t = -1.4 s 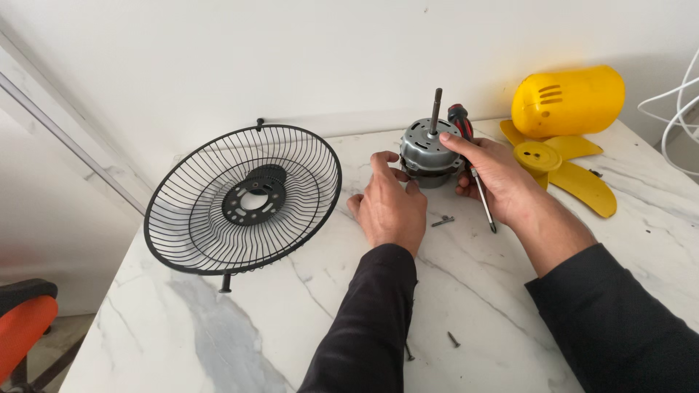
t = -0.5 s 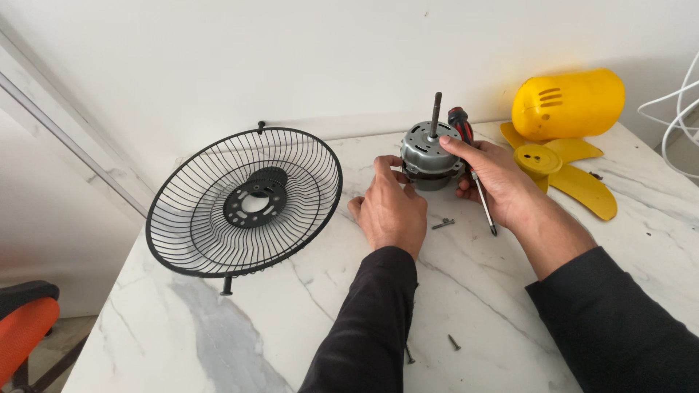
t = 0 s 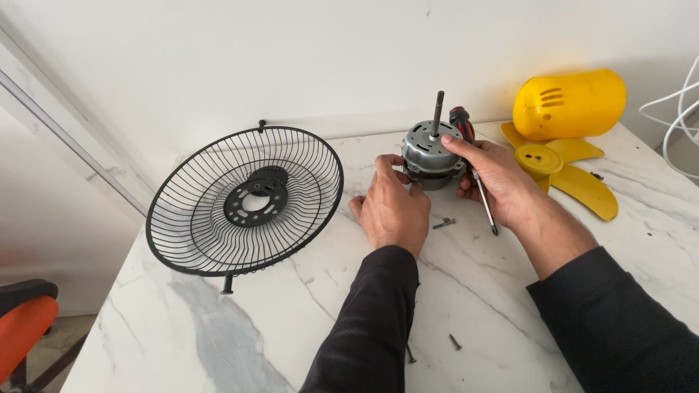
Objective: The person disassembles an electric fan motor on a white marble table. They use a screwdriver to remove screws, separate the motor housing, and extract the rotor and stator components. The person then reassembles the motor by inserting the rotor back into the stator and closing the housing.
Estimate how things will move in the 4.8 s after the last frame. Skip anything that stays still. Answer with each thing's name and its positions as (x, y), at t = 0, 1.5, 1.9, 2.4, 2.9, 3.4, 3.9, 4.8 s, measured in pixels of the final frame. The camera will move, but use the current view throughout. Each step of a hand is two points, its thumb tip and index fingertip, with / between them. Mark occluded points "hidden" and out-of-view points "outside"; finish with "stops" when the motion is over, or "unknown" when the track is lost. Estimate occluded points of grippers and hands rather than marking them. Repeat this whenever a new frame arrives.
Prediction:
red and black screwdriver: (473, 167) (474, 162) (482, 140) (452, 168) (461, 155) (480, 148) stops
left hand: (416, 190)/(399, 166) (416, 188)/(398, 164) (411, 185)/(397, 164) (406, 187)/(396, 161) (399, 176)/(399, 151) (405, 156)/(403, 154) stops
right hand: (446, 140)/(451, 155) (449, 134)/(457, 148) (427, 137)/(451, 121) (412, 173)/(446, 135) (410, 152)/(457, 131) (425, 146)/(462, 143) (434, 146)/(482, 133) (432, 143)/(464, 138)

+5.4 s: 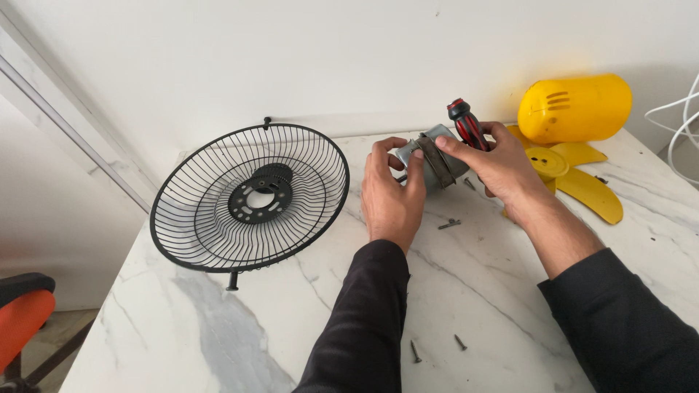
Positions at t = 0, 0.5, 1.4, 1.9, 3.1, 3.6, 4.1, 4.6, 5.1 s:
red and black screwdriver: (484, 153) (484, 153) (484, 153) (485, 153) (511, 110) (518, 103) stops
right hand: (440, 144)/(470, 140) (439, 144)/(468, 140) (441, 143)/(472, 141) (442, 142)/(470, 141) (510, 81)/(506, 85) (552, 65)/(522, 95) (555, 76)/(528, 97) (554, 77)/(527, 96) (550, 81)/(524, 101)

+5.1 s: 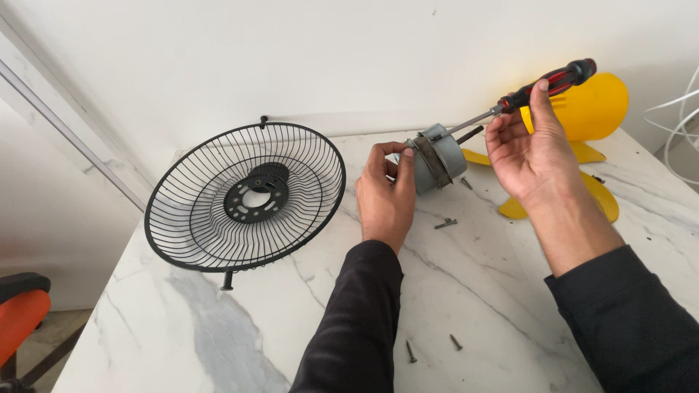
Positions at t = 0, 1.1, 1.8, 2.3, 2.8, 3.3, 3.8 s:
right hand: (547, 80)/(521, 100) (546, 80)/(521, 102) (543, 80)/(520, 99) (536, 84)/(517, 87) (535, 80)/(522, 95) (541, 76)/(518, 89) (538, 76)/(524, 89)

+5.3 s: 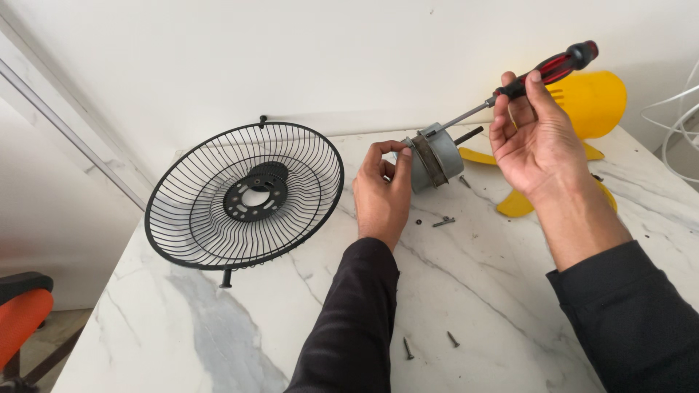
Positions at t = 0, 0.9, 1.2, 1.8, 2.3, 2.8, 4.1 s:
red and black screwdriver: (512, 91) (512, 94) (511, 106) (510, 104) (512, 99) (510, 100) (513, 94)
left hand: (406, 153)/(406, 155) (430, 155)/(400, 153) (427, 159)/(400, 152) stops

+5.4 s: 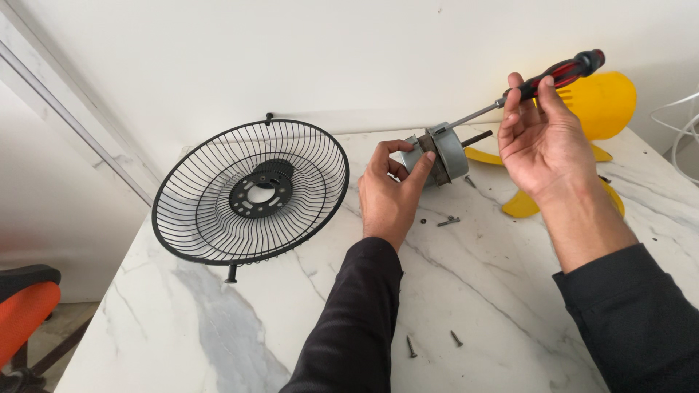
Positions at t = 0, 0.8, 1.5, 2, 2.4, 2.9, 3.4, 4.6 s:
red and black screwdriver: (523, 93) (525, 97) (520, 93) (523, 90) (526, 97) (528, 92) (537, 91) (529, 89)
right hand: (552, 78)/(531, 80) (549, 79)/(534, 85) (557, 82)/(532, 86) (554, 79)/(531, 81) (549, 75)/(531, 91) (557, 71)/(547, 69) (570, 70)/(536, 77) (558, 75)/(529, 78)

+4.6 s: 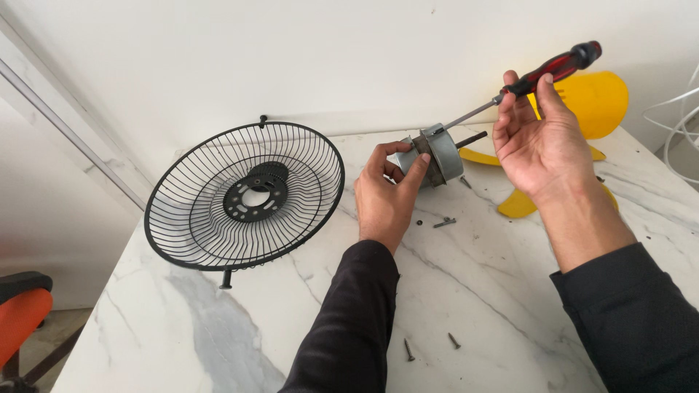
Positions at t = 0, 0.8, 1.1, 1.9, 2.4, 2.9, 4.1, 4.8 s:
red and black screwdriver: (520, 88) (518, 87) (519, 87) (544, 102) (488, 131) (468, 137) (517, 135) (488, 146)
long thin motor bolt: hidden hidden hidden hidden hidden hidden (484, 116) (460, 125)
left hand: (426, 160)/(412, 154) (425, 161)/(411, 153) (424, 159)/(410, 151) (426, 160)/(410, 154) (424, 158)/(407, 146) (448, 163)/(409, 141) (442, 173)/(403, 143) (407, 160)/(381, 149)
right hand: (549, 75)/(520, 78) (547, 77)/(525, 85) (548, 78)/(532, 81) (561, 83)/(542, 98) (458, 127)/(475, 93) (434, 141)/(456, 88) (500, 114)/(524, 101) (476, 121)/(480, 119)

